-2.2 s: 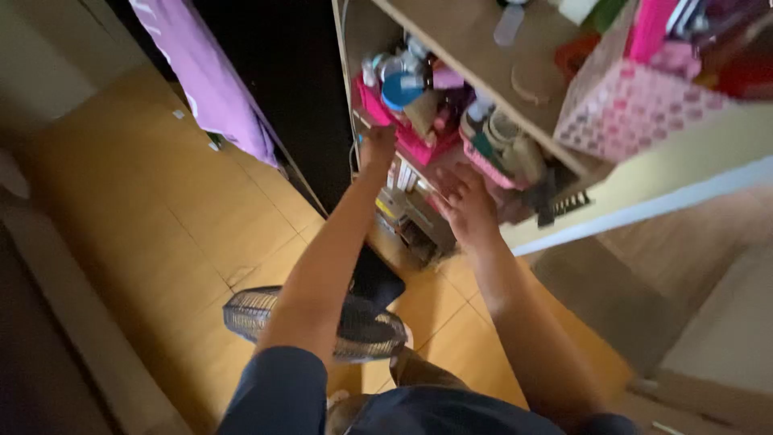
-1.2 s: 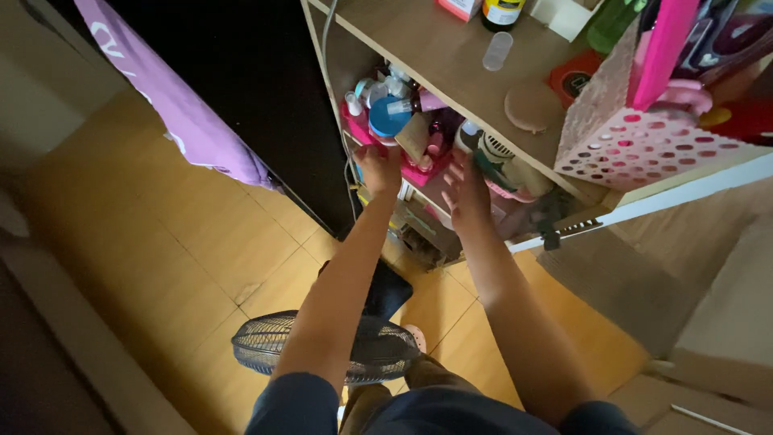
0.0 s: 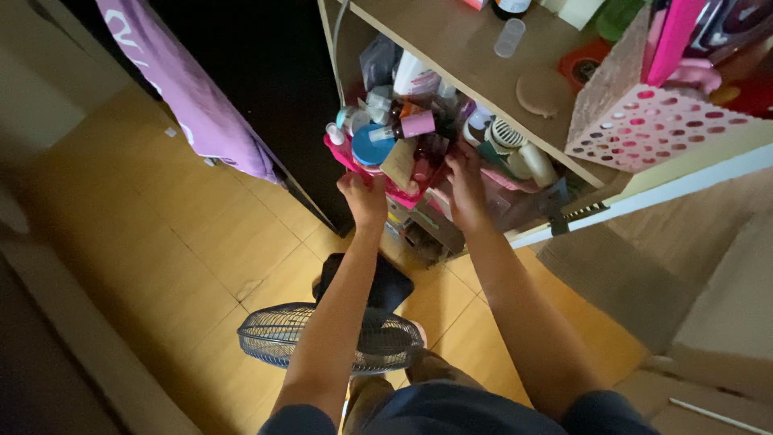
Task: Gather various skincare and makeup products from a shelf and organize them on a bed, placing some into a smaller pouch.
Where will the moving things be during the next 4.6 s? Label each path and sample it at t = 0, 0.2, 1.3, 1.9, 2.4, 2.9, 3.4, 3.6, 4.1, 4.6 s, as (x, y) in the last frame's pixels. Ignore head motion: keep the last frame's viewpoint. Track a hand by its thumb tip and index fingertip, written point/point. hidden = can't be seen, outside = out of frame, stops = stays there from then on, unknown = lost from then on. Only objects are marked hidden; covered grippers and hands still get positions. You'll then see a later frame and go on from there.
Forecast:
hot pink basket of toiletries: (394, 135) (396, 133) (396, 136) (384, 153) (379, 168) (375, 188) (367, 201) (364, 205) (345, 235) (300, 293)
left hand: (379, 175)/(365, 177) (378, 175)/(365, 177) (368, 173)/(363, 168) (360, 195)/(349, 181) (353, 218)/(356, 202) (341, 238)/(348, 228) (328, 255)/(332, 233) (325, 258)/(328, 233) (308, 296)/(306, 266) (281, 403)/(263, 365)
right hand: (451, 156)/(457, 138) (450, 157)/(458, 132) (461, 145)/(468, 125) (454, 149)/(465, 128) (447, 168)/(457, 147) (438, 181)/(439, 189) (432, 204)/(429, 200) (430, 207)/(428, 205) (419, 227)/(436, 180) (379, 266)/(379, 207)

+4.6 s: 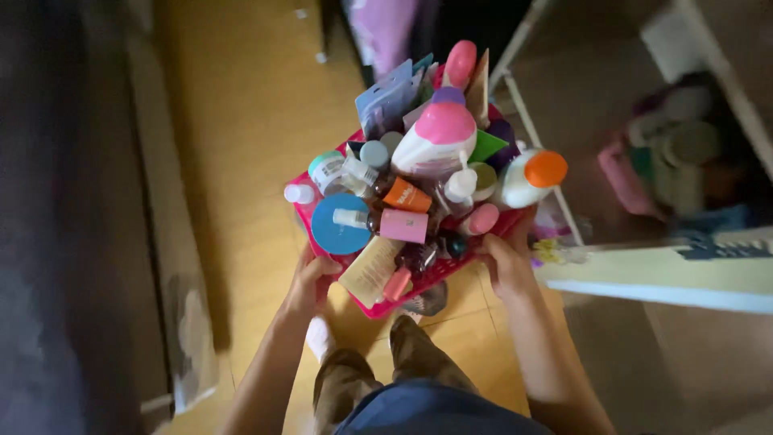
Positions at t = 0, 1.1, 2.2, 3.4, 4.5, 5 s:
hot pink basket of toiletries: (411, 205) (83, 380) (10, 390) hidden hidden hidden
light pink basket: (658, 169) hidden hidden (595, 228) (533, 220) (516, 208)
brown spray bottle with orange label: hidden hidden hidden (651, 247) (651, 247) (555, 244)
left hand: (335, 267)/(338, 229) outside/(48, 431) outside (585, 231)/(577, 232) (510, 215)/(509, 212) (491, 206)/(490, 203)
right hand: (486, 240)/(524, 197) (137, 364)/(161, 305) (131, 317)/(139, 291) (551, 377)/(537, 339) (459, 360)/(460, 330) (516, 264)/(531, 247)

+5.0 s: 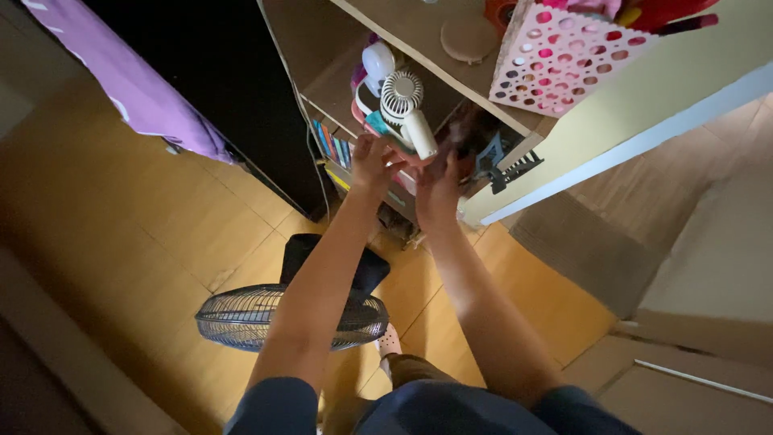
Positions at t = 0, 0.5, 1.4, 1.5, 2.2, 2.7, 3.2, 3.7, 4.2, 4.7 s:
light pink basket: (399, 115) (398, 114) (415, 110) (411, 109) (412, 110) (395, 138) (344, 167) (264, 272) outside outside
dark sunglasses: hidden hidden hidden hidden hidden (484, 108) (433, 98) (344, 149) (158, 397) outside
brown spray bottle with orange label: (457, 130) hidden hidden hidden hidden hidden hidden hidden (198, 376) outside
left hand: (386, 136)/(384, 136) (382, 136)/(380, 136) (394, 155)/(389, 151) (390, 155)/(384, 151) (382, 162)/(389, 154) (353, 181)/(367, 170) (301, 210)/(320, 192) (253, 326)/(271, 298) outside outside
right hand: (439, 157)/(438, 138) (459, 141)/(463, 144) (475, 130)/(485, 118) (482, 131)/(490, 119) (522, 152)/(515, 142) (505, 107)/(491, 101) (449, 116)/(434, 114) (355, 156)/(339, 162) (181, 378)/(164, 392) outside

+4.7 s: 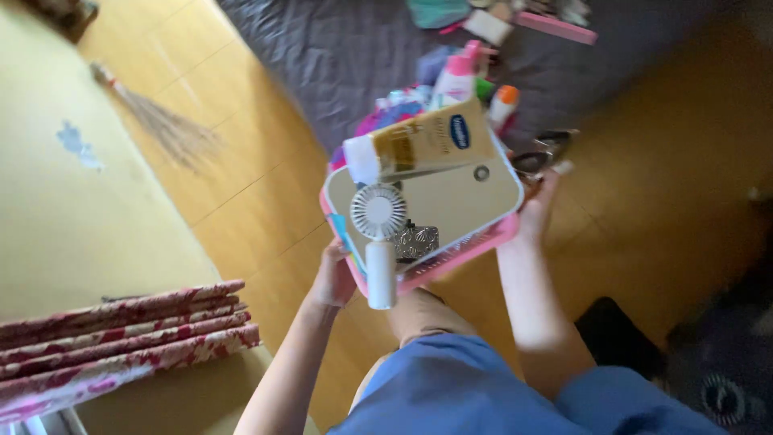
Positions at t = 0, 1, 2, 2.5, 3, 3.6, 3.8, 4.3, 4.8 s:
light pink basket: (420, 211) (315, 12) outside stops
white handheld fan: (379, 232) (379, 232) (379, 232) (409, 16) outside stops
gold Vaseline lotion tube: (419, 143) (419, 143) (419, 143) (419, 143) (419, 143) (419, 143) (419, 143) outside outside
white-framed folding mirror: (426, 196) (426, 196) (426, 196) (426, 196) (426, 196) (426, 196) outside outside outside
pink and purple plastic packet: (384, 118) (384, 118) (384, 118) outside outside (453, 127) (412, 239) hidden hidden
dark sunglasses: (541, 153) (411, 11) outside stops
brown spray bottle with orange label: (546, 179) (408, 36) outside stops
left hand: (348, 243)/(365, 219) (283, 99)/(302, 96) (321, 28)/(341, 37) outside outside outside outside outside (363, 12)/(362, 17)
right hand: (550, 166)/(520, 158) (425, 48)/(418, 53) outside (387, 21)/(405, 24) outside (467, 67)/(452, 67) (395, 183)/(396, 188) (395, 107)/(401, 116) (398, 14)/(416, 22)

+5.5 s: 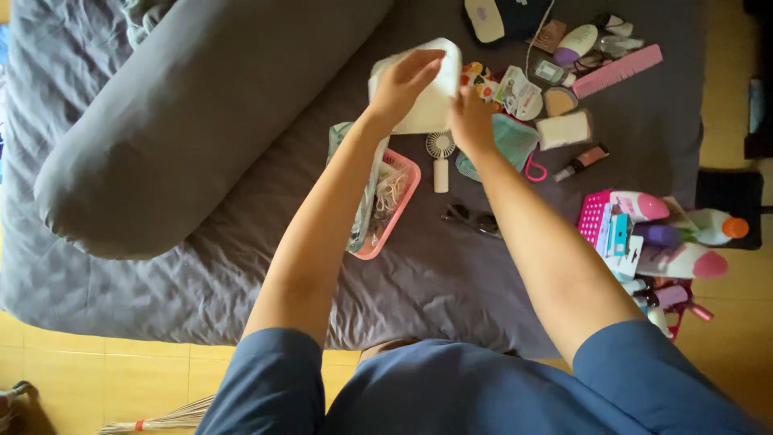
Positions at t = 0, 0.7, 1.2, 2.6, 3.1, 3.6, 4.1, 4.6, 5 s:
light pink basket: (377, 201) (377, 201) (377, 201) (361, 168) stops
gold Vaseline lotion tube: (419, 100) (437, 44) (437, 44) (437, 44) (437, 44) hidden hidden hidden hidden
white-framed folding mirror: (414, 87) (371, 71) (371, 71) (371, 71) (371, 71) hidden hidden hidden hidden
pale green plastic packet: (353, 181) (360, 172) (236, 207) (265, 214) (265, 214) hidden hidden hidden hidden
left hand: (437, 65)/(442, 54) (371, 154)/(347, 137) (219, 171)/(214, 171) (347, 194)/(343, 183) (491, 281)/(495, 231) (626, 349)/(640, 318) (760, 331)/(764, 303) outside outside
right hand: (445, 100)/(448, 94) (405, 133)/(410, 137) (375, 179)/(371, 146) (400, 211)/(407, 179) (521, 283)/(526, 263) (756, 411)/(746, 388) outside outside outside

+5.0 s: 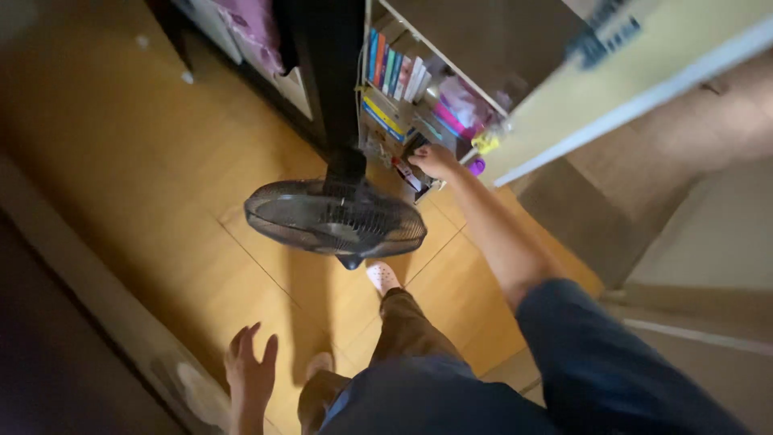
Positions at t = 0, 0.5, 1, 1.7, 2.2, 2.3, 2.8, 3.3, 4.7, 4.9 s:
pink and white tissue pack: (459, 104) (459, 104) (459, 104) (420, 52) (228, 222) (174, 318) outside outside outside outside
left hand: (276, 341)/(259, 325) (320, 325)/(300, 315) (326, 338)/(306, 329) (324, 315)/(302, 306) (316, 396)/(291, 392) outside outside outside outside outside
right hand: (411, 159)/(418, 153) (427, 67)/(443, 60) (435, 87)/(467, 61) (440, 71)/(438, 69) (293, 203)/(288, 202) (250, 264)/(244, 265) outside outside outside outside

